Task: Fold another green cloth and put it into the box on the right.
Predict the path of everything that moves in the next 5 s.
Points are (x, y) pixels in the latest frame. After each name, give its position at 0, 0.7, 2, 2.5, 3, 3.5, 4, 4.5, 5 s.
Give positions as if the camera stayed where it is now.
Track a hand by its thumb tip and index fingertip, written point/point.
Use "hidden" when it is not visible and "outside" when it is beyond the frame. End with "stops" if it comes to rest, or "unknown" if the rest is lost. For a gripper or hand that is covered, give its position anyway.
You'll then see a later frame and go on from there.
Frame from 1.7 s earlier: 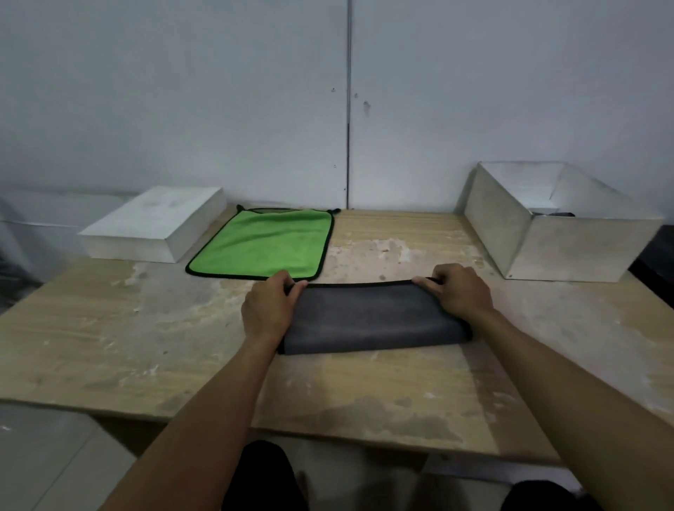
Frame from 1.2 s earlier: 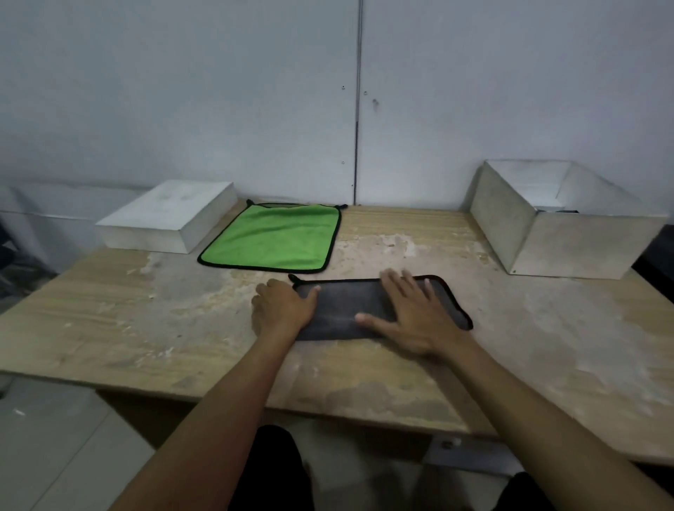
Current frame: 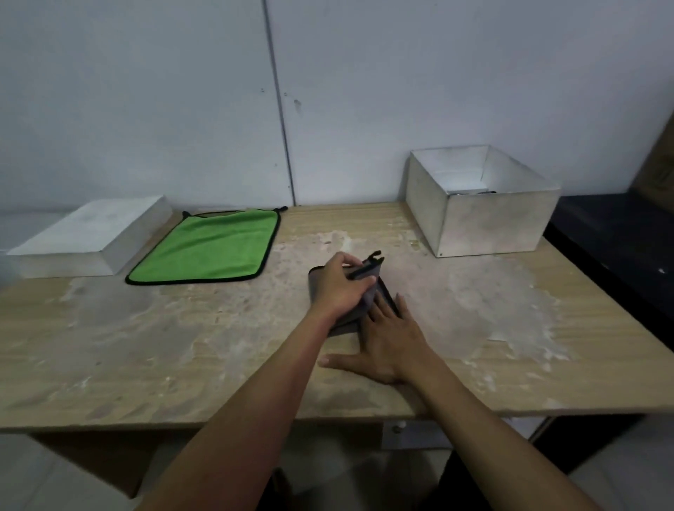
green and grey cloth with black trim: (358, 298) (358, 301) (345, 300) (348, 297) (350, 279) (340, 280) (338, 276) (335, 258) (354, 166)
left hand: (375, 276)/(361, 268) (337, 269)/(328, 283) (352, 305)/(337, 275) (330, 316)/(327, 308) (336, 275)/(325, 283) (319, 270)/(308, 264) (336, 274)/(333, 266) (325, 244)/(308, 264) (333, 145)/(328, 164)
right hand: (323, 355)/(349, 289) (385, 289)/(393, 314) (351, 298)/(356, 270) (367, 336)/(361, 278) (365, 270)/(367, 279) (339, 271)/(345, 241) (331, 282)/(328, 261) (346, 277)/(343, 258) (366, 181)/(371, 171)

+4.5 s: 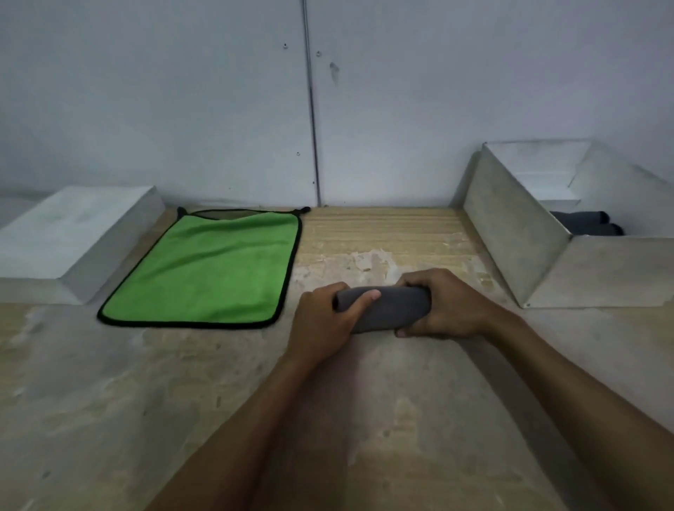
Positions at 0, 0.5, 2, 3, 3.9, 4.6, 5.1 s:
green and grey cloth with black trim: (383, 308) (436, 179) (599, 131) (542, 220) (573, 190) (566, 205) (566, 205)
left hand: (371, 289)/(344, 315) (404, 151)/(392, 180) (562, 120)/(565, 125) (523, 200)/(519, 217) (560, 165)/(541, 178) (579, 38)/(503, 22) (398, 91)/(346, 60)
right hand: (397, 336)/(393, 305) (452, 212)/(455, 192) (610, 123)/(618, 133) (554, 201)/(566, 218) (578, 154)/(562, 179) (599, 32)/(607, 32) (411, 77)/(441, 54)

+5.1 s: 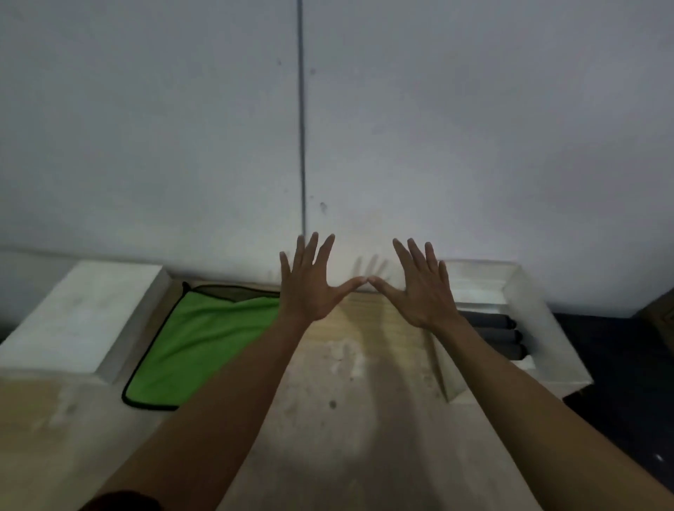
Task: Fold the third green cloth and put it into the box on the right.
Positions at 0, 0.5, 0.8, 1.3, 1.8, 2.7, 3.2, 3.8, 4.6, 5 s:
bright green and grey cloth with black trim: (202, 346) (202, 346) (202, 346) (214, 353) (210, 359) (231, 420) (248, 503) (242, 465) (229, 468) (239, 475)
left hand: (364, 279)/(330, 235) (289, 326)/(260, 287) (242, 361)/(217, 329) (138, 391)/(138, 390) (140, 421)/(141, 404) (144, 473)/(140, 485) outside (147, 494)/(136, 505) (149, 489)/(148, 486) outside/(213, 471)
right hand: (373, 275)/(398, 238) (296, 323)/(312, 289) (257, 365)/(273, 328) (233, 420)/(253, 385) (241, 410)/(247, 415) (284, 455)/(288, 468) (314, 491)/(330, 505) (279, 431)/(299, 434) (248, 466)/(252, 437) (216, 508)/(216, 463)

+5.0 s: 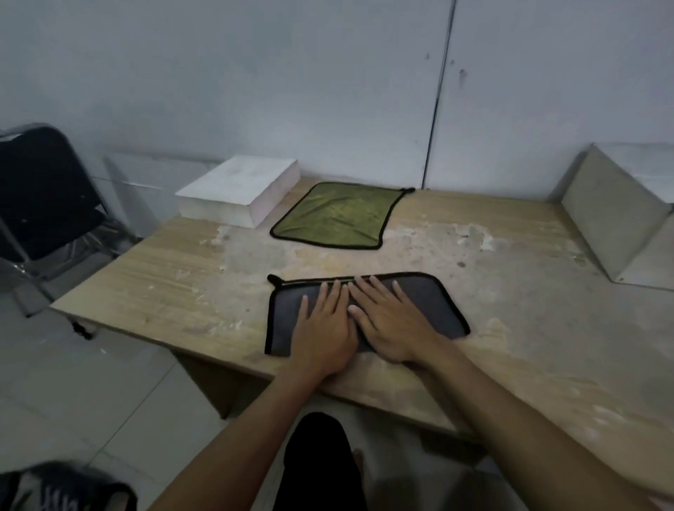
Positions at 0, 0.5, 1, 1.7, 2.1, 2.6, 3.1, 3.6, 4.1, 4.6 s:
bright green and grey cloth with black trim: (360, 314) (354, 317) (359, 316) (411, 309) (429, 306) (410, 302) (400, 312) (397, 313) (391, 314) (399, 314)
left hand: (350, 309)/(346, 279) (318, 318)/(298, 288) (289, 310)/(263, 290) (433, 271)/(400, 244) (411, 267)/(398, 251) (397, 338)/(395, 325) (356, 336)/(364, 329) (398, 307)/(395, 265) (362, 297)/(359, 268) (363, 329)/(365, 314)
right hand: (350, 303)/(347, 278) (382, 314)/(393, 278) (346, 385)/(364, 308) (412, 369)/(448, 303) (442, 331)/(478, 280) (460, 297)/(465, 322) (439, 328)/(450, 348) (381, 283)/(384, 263) (408, 306)/(415, 274) (421, 370)/(409, 311)

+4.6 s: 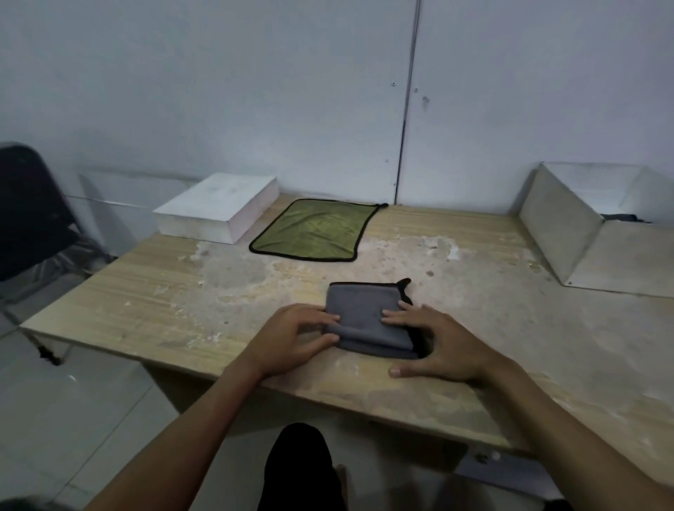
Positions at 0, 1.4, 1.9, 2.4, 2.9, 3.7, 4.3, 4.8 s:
bright green and grey cloth with black trim: (371, 318) (362, 290) (375, 283) (376, 242) (441, 158) (617, 115) (616, 176) (591, 216)
left hand: (337, 334)/(339, 320) (355, 269)/(352, 267) (356, 255)/(344, 277) (346, 214)/(350, 244) (411, 139)/(416, 146) (591, 93)/(578, 117) (596, 156)/(593, 167) (576, 198)/(571, 212)
right hand: (391, 370)/(380, 315) (360, 300)/(357, 283) (391, 299)/(383, 277) (390, 245)/(388, 235) (465, 174)/(468, 147) (641, 88)/(655, 107) (626, 167)/(626, 168) (599, 205)/(606, 216)

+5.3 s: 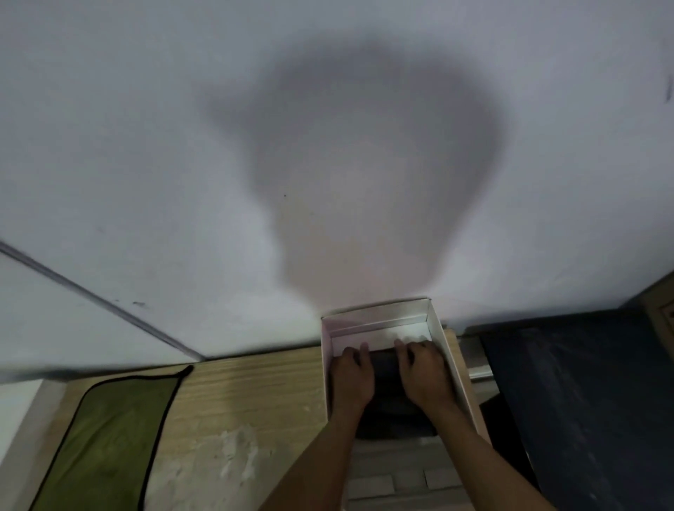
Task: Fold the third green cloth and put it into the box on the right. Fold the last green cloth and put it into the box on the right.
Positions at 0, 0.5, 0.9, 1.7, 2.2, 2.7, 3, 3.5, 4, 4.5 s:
bright green and grey cloth with black trim: (385, 363) (400, 364) stops
olive green and dark grey cloth: (103, 446) (103, 446) (103, 446) (103, 446) (110, 450) (107, 459) (109, 495) outside outside outside
left hand: (361, 342)/(365, 362) (353, 349)/(335, 322) (255, 422)/(214, 356) outside/(23, 495) outside/(44, 495) outside outside outside outside outside
right hand: (400, 341)/(401, 361) (406, 321)/(403, 300) (270, 412)/(299, 333) outside/(99, 472) outside/(116, 505) outside outside outside outside outside

